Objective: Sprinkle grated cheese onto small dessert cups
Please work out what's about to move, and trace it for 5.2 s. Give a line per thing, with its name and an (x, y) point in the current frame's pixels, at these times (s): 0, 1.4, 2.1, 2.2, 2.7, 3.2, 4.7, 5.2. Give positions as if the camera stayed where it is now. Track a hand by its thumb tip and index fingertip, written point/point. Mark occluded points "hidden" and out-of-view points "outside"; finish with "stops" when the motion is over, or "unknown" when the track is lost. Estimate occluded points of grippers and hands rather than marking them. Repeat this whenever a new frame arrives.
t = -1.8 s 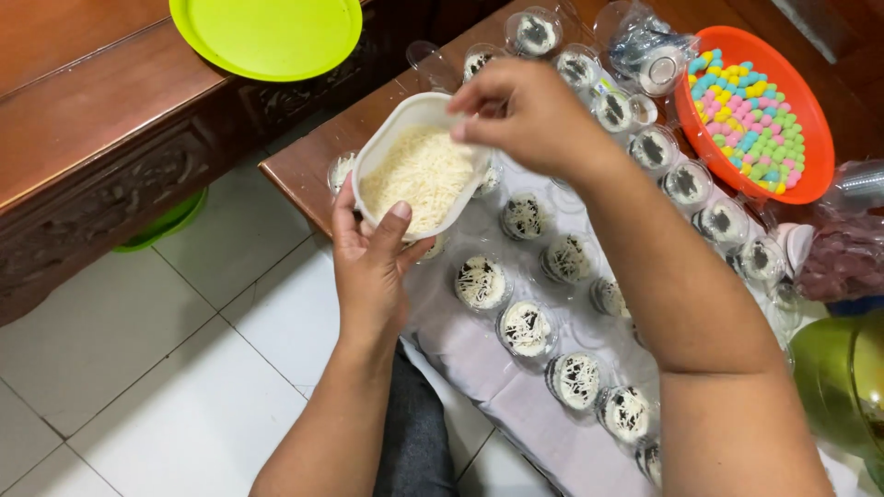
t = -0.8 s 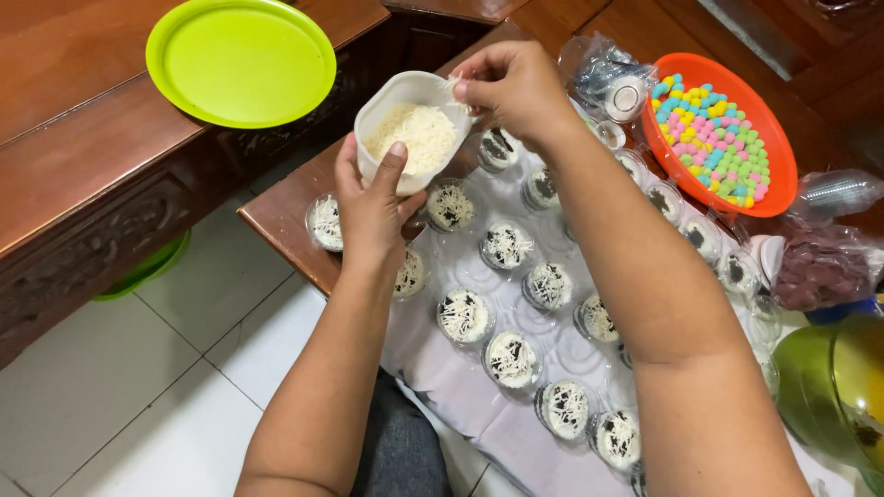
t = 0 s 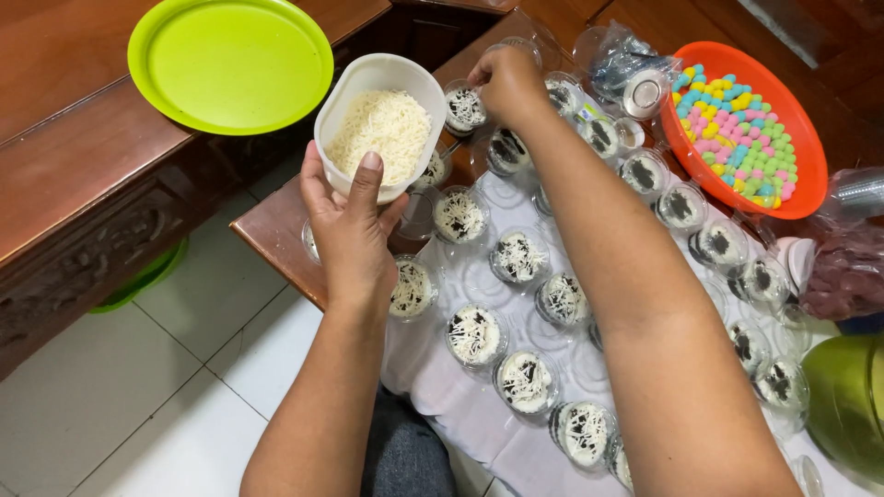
white plastic tub of grated cheese: (380, 127) (376, 132) (362, 129) (366, 130) (432, 144) (456, 151) (432, 136) (433, 138)
left hand: (369, 162)/(319, 143) (364, 169)/(317, 146) (351, 168)/(305, 145) (355, 170)/(308, 145) (416, 179)/(372, 146) (446, 185)/(401, 149) (422, 171)/(368, 147) (424, 172)/(370, 146)
right hand: (485, 93)/(475, 85) (508, 104)/(511, 103) (505, 125)/(502, 126) (496, 118)/(493, 121) (469, 128)/(467, 112) (480, 144)/(468, 127) (521, 136)/(517, 128) (528, 131)/(515, 123)

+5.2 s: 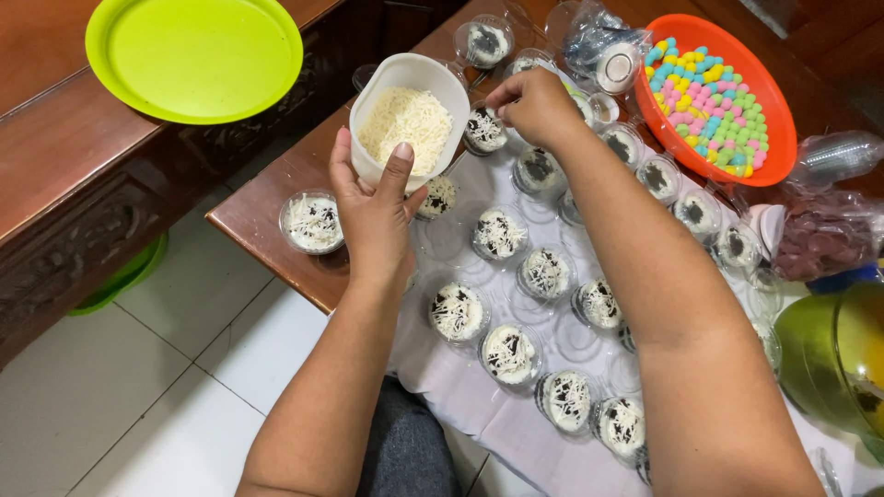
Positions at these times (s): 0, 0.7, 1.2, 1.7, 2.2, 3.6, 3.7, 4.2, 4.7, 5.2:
white plastic tub of grated cheese: (409, 120) (449, 131) (418, 122) (431, 130) (486, 147) (484, 134) (485, 135) (491, 140) stops
clear lidded dessert cup: (537, 168) (537, 168) (538, 165) (559, 169) stops
left hand: (401, 153)/(346, 131) (431, 158)/(388, 132) (403, 143)/(348, 131) (413, 158)/(370, 133) (473, 175)/(434, 136) (476, 161)/(421, 132) (477, 161)/(422, 133) (481, 165)/(429, 136) (488, 155)/(425, 133) (483, 165)/(432, 134)
right hand: (505, 115)/(491, 107) (498, 101)/(486, 90) (544, 150)/(543, 142) (513, 86)/(512, 81) (508, 146)/(495, 125) (564, 145)/(554, 145) (575, 147)/(551, 140) (548, 154)/(539, 147) (590, 196)/(590, 192) (568, 160)/(555, 156)

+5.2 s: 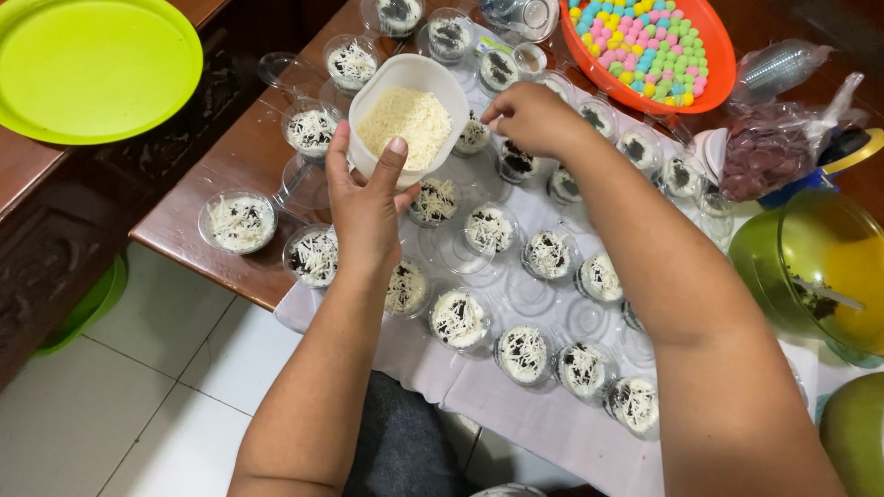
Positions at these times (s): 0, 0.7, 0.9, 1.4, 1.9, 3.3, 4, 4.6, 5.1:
white plastic tub of grated cheese: (407, 119) (482, 163) (485, 165) (485, 162) (440, 150) (476, 161) (516, 181) (471, 156) (502, 170)
left hand: (396, 147)/(347, 123) (467, 186)/(436, 149) (474, 190)/(442, 148) (468, 188)/(433, 153) (427, 175)/(383, 151) (459, 185)/(422, 152) (497, 202)/(465, 168) (446, 181)/(418, 153) (474, 194)/(447, 159)
right hand: (500, 128)/(488, 126) (520, 167)/(511, 155) (518, 191)/(504, 174) (510, 152)/(506, 142) (518, 159)/(510, 144) (507, 162)/(501, 142) (529, 170)/(533, 169) (572, 180)/(571, 178) (562, 149)/(564, 133)

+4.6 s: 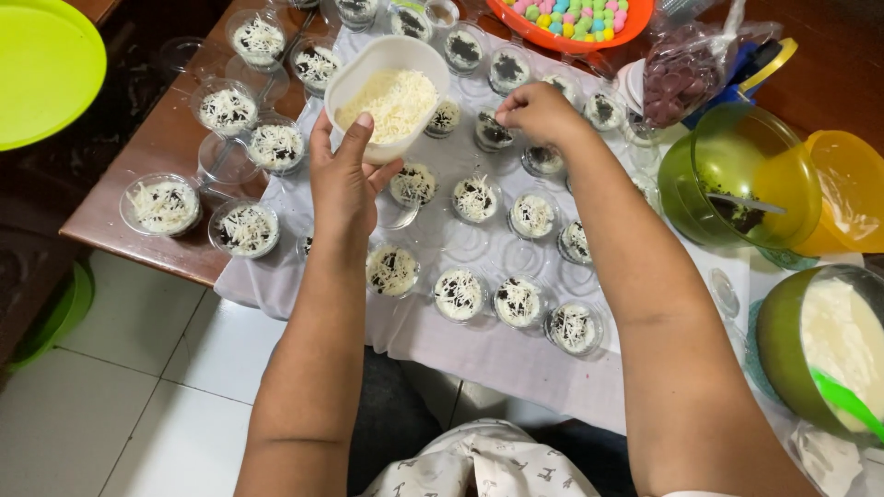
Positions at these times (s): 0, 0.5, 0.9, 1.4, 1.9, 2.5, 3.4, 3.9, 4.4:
white plastic tub of grated cheese: (387, 98) (421, 110) (439, 118) (448, 121) (413, 106) (416, 106) (458, 126) (436, 107) (435, 111)
left hand: (362, 123)/(338, 103) (393, 134)/(369, 107) (418, 142)/(396, 112) (425, 139)/(399, 115) (390, 129)/(365, 110) (392, 128)/(365, 108) (435, 145)/(418, 120) (402, 129)/(386, 107) (403, 133)/(386, 113)
right hand: (501, 121)/(501, 119) (474, 81)/(474, 65) (462, 123)/(454, 107) (480, 100)/(479, 89) (505, 120)/(502, 112) (513, 126)/(506, 116) (485, 132)/(464, 126) (563, 147)/(565, 141) (537, 145)/(531, 134)

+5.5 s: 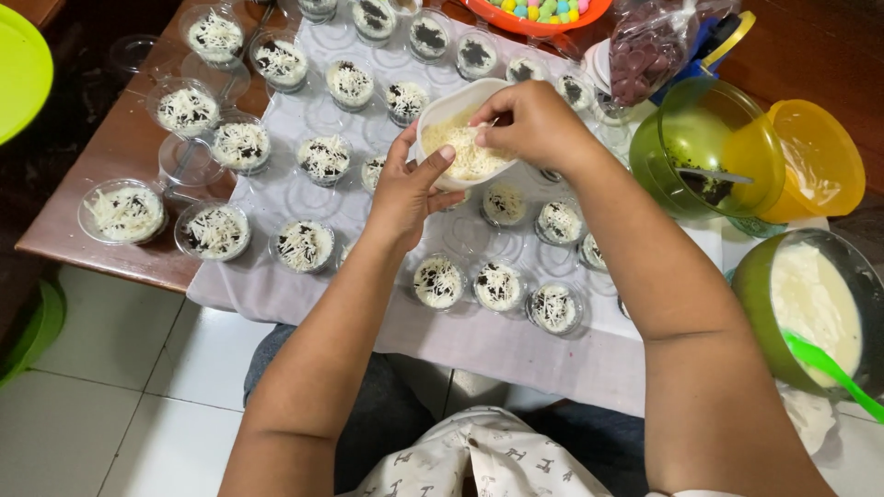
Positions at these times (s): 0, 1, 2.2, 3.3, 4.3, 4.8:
white plastic tub of grated cheese: (467, 133) (446, 123) (469, 136) (460, 128) (480, 147) (480, 145)
left hand: (446, 153)/(427, 123) (417, 144)/(395, 121) (441, 153)/(421, 128) (430, 140)/(404, 122) (453, 165)/(434, 131) (449, 162)/(430, 132)
right hand: (486, 143)/(478, 127) (537, 140)/(532, 131) (506, 132)/(492, 120) (548, 150)/(542, 142) (506, 147)/(497, 135) (558, 122)/(553, 105)

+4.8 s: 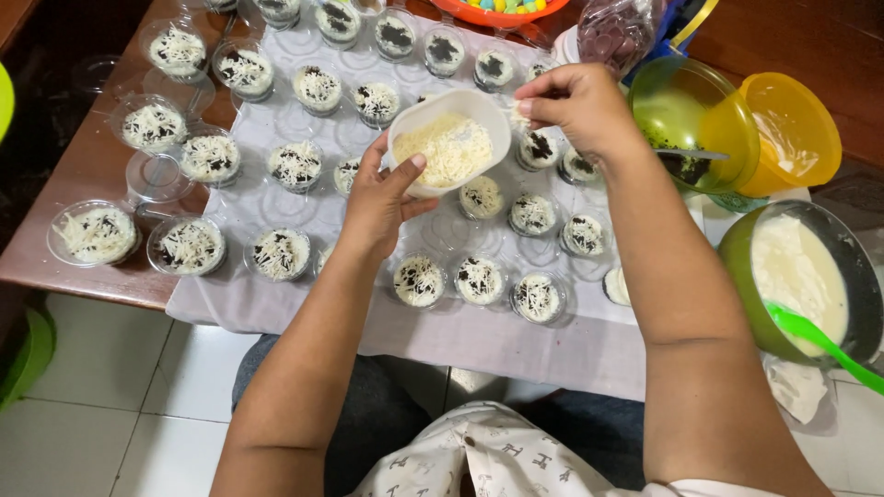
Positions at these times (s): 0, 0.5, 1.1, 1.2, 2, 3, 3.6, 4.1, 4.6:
white plastic tub of grated cheese: (449, 141) (437, 132) (437, 134) (438, 135) (496, 181) (454, 204) (527, 245) (551, 267) (549, 251)
clear lidded dessert cup: (580, 166) (580, 166) (580, 166) (580, 166) hidden (571, 168) (565, 194) stops
left hand: (417, 161)/(398, 130) (405, 154)/(388, 128) (406, 150)/(381, 128) (409, 152)/(381, 130) (474, 191)/(455, 165) (421, 222)/(404, 200) (498, 259)/(478, 221) (529, 281)/(511, 230) (528, 259)/(506, 228)
right hand: (526, 113)/(520, 95) (551, 137)/(549, 130) (554, 139)/(546, 130) (553, 140)/(547, 128) (507, 188)/(508, 178) (581, 201)/(569, 197) (567, 268)/(563, 238) (570, 278)/(560, 267) (573, 255)/(566, 242)

